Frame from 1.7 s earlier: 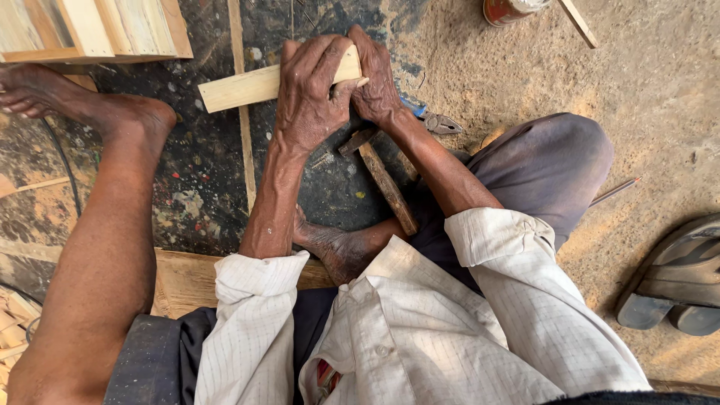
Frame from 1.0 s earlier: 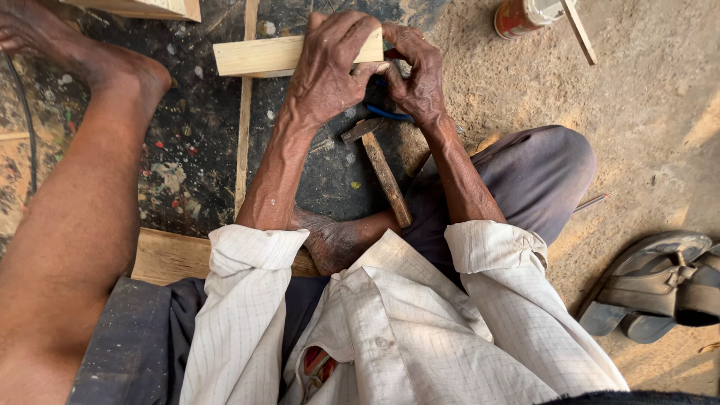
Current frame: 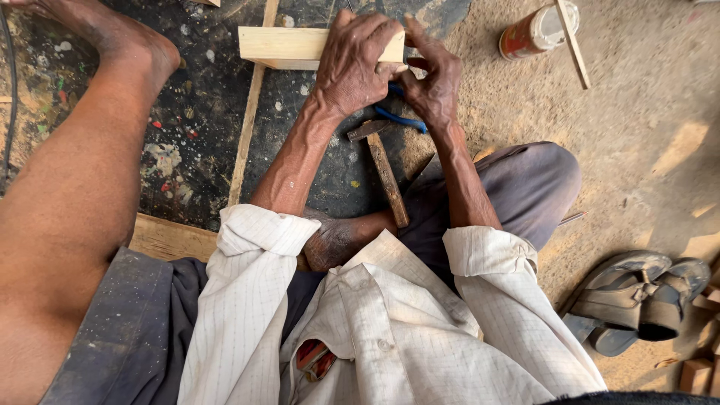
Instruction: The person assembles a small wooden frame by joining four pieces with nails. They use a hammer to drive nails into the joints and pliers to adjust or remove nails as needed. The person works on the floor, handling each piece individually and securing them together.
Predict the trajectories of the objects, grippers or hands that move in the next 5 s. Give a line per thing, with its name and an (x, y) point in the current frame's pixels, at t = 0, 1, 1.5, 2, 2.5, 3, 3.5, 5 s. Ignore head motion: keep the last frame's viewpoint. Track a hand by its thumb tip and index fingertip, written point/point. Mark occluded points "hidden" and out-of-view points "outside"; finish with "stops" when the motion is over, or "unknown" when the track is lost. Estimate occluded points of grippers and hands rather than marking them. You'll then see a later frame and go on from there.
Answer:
small wooden frame: (318, 47) (338, 35) (330, 40) (318, 47) (312, 50) (312, 52) (321, 46) (314, 50)
wooden-handled hammer: (382, 169) (382, 169) (391, 146) (435, 104) (433, 97) (431, 91) (461, 59) (440, 65)
left hand: (403, 63)/(397, 30) (411, 54)/(413, 16) (411, 58)/(407, 17) (399, 62)/(396, 27) (393, 67)/(392, 30) (390, 69)/(391, 32) (402, 59)/(400, 26) (392, 62)/(397, 33)
right hand: (399, 61)/(405, 21) (399, 135)/(402, 108) (383, 166)/(422, 106) (408, 117)/(462, 81) (402, 116)/(451, 78) (398, 117)/(445, 75) (465, 81)/(480, 54) (450, 88)/(460, 61)

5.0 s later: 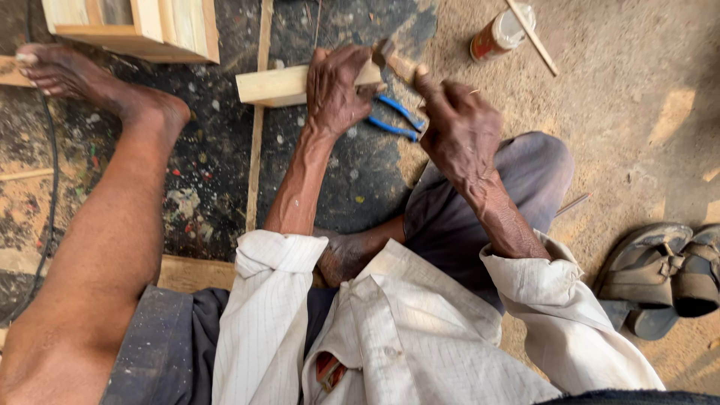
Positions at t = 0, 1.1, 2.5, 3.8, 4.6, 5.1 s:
small wooden frame: (304, 83) (312, 77) (320, 71) stops
wooden-handled hammer: (414, 77) (417, 68) (436, 53) (429, 58) stops
left hand: (375, 81)/(375, 55) (391, 74)/(382, 39) (386, 75)/(383, 25) (388, 74)/(382, 21) (386, 80)/(374, 13) (393, 82)/(373, 17)
right hand: (430, 95)/(432, 70) (433, 89)/(430, 62) (447, 81)/(444, 53) (443, 88)/(434, 62) stops

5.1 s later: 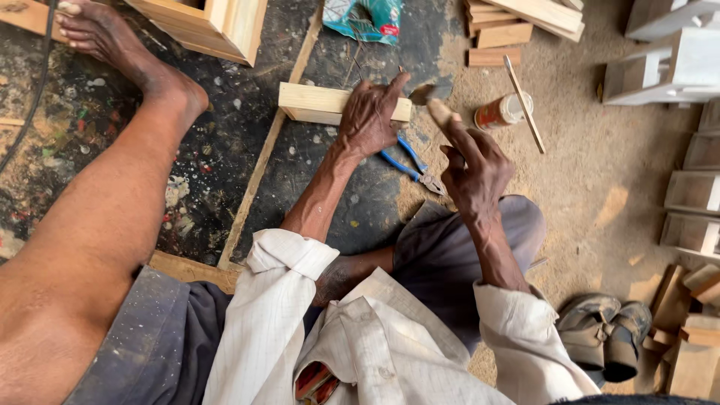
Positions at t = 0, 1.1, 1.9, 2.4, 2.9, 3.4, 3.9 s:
small wooden frame: (341, 105) (340, 105) (348, 119) (348, 128) (349, 126) (351, 123) (353, 120)
wooden-handled hammer: (446, 119) (441, 125) (456, 177) stops
left hand: (401, 130)/(400, 74) (401, 126)/(405, 74) (149, 91)/(121, 37) (152, 117)/(120, 69) unknown
right hand: (449, 146)/(451, 122) (452, 155)/(452, 123) (406, 122)/(414, 100) (405, 136)/(406, 122) (405, 136)/(406, 121) (406, 141)/(408, 118) (410, 180)/(417, 146)

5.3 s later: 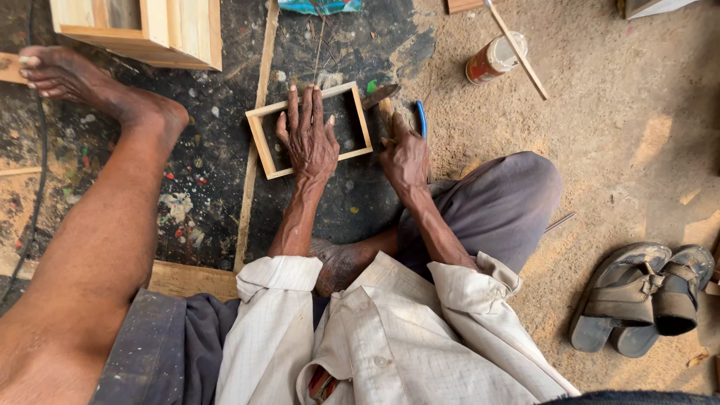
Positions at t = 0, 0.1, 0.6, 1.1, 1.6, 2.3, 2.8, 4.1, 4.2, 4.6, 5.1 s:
small wooden frame: (309, 129) (308, 130) (310, 131) (316, 128) (332, 126) (351, 120) (346, 120) (351, 121) (351, 122) (347, 125) (339, 129)
wooden-handled hammer: (390, 118) (391, 120) (388, 112) (381, 100) (379, 99) (302, 104) (304, 104) (314, 174) (310, 172) (346, 189) (373, 199)
left hand: (311, 103)/(287, 64) (330, 119)/(317, 87) (325, 120)/(317, 90) (328, 121)/(322, 88) (346, 119)/(340, 86) (379, 118)/(356, 95) (368, 105)/(345, 79) (303, 115)/(292, 91) (303, 115)/(293, 91) (297, 118)/(287, 93) (284, 106)/(280, 97)
right hand: (395, 141)/(399, 115) (392, 138)/(396, 112) (394, 136)/(401, 104) (400, 119)/(392, 91) (398, 119)/(389, 87) (329, 112)/(313, 99) (326, 118)/(306, 99) (345, 185)/(321, 172) (344, 185)/(319, 171) (369, 203)/(350, 176) (395, 161)/(386, 144)

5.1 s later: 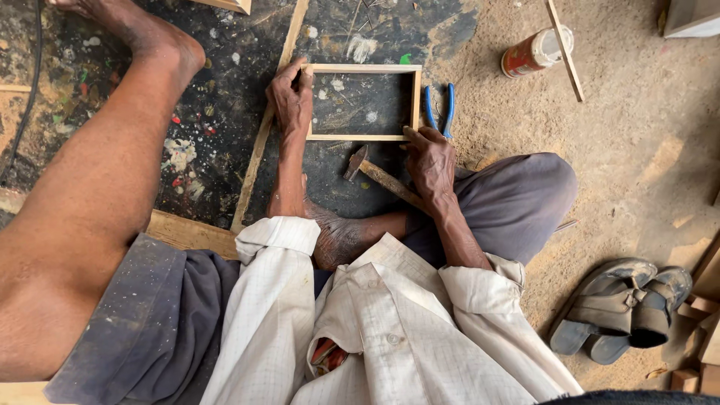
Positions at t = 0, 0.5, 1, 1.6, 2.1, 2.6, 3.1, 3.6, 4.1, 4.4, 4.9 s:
small wooden frame: (361, 102) (364, 101) (362, 99) (357, 85) (381, 91) (384, 92) (382, 96) (356, 89) (359, 95) stops
wooden-handled hammer: (385, 180) (385, 180) (385, 180) (385, 180) (409, 158) (431, 79) (426, 86) (489, 106) (417, 178) stops
left hand: (307, 69)/(304, 59) (311, 67)/(310, 59) (314, 85)/(297, 71) (315, 66)/(299, 41) (389, 81)/(373, 36) (404, 86)/(384, 44) (401, 92)/(387, 45) (320, 46)/(308, 30) (129, 65)/(90, 20) (121, 58)/(78, 5) (145, 41)/outside
right hand: (414, 144)/(408, 126) (412, 136)/(405, 131) (411, 136)/(424, 98) (405, 137)/(413, 108) (414, 171)/(411, 147) (447, 100)/(453, 81) (452, 107)/(445, 88) (485, 125)/(508, 103) (416, 191)/(419, 165) (412, 148)/(410, 119) (412, 133)/(406, 122)

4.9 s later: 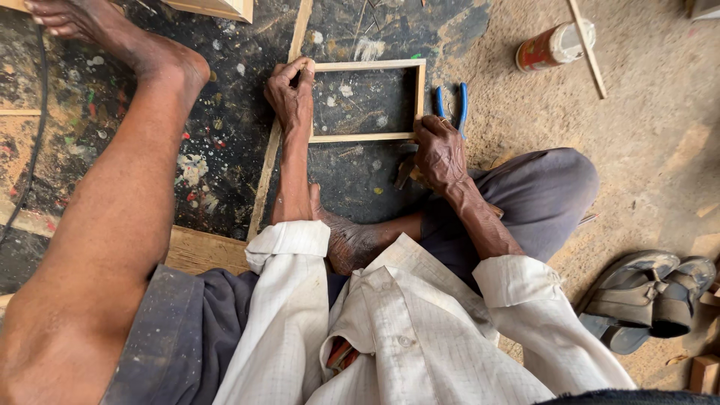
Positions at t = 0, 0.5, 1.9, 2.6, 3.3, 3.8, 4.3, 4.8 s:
small wooden frame: (366, 101) (358, 92) (366, 91) (363, 117) (363, 117) (364, 94) (364, 88) (378, 104)
wooden-handled hammer: (428, 183) (428, 183) (428, 183) (435, 189) (543, 288) (487, 218) (486, 203) (459, 180)
left hand: (145, 52)/(82, 8) (149, 70)/outside (309, 59)/(303, 45) (255, 48)/(244, 25) outside (331, 55)/(299, 31) (317, 45)/(309, 22) (385, 85)/(374, 34)
right hand: (422, 133)/(416, 121) (433, 132)/(433, 106) (434, 115)/(435, 116) (431, 166)/(433, 131) (525, 224)/(611, 207) (472, 182)/(519, 146) (460, 179)/(504, 144) (446, 161)/(475, 123)

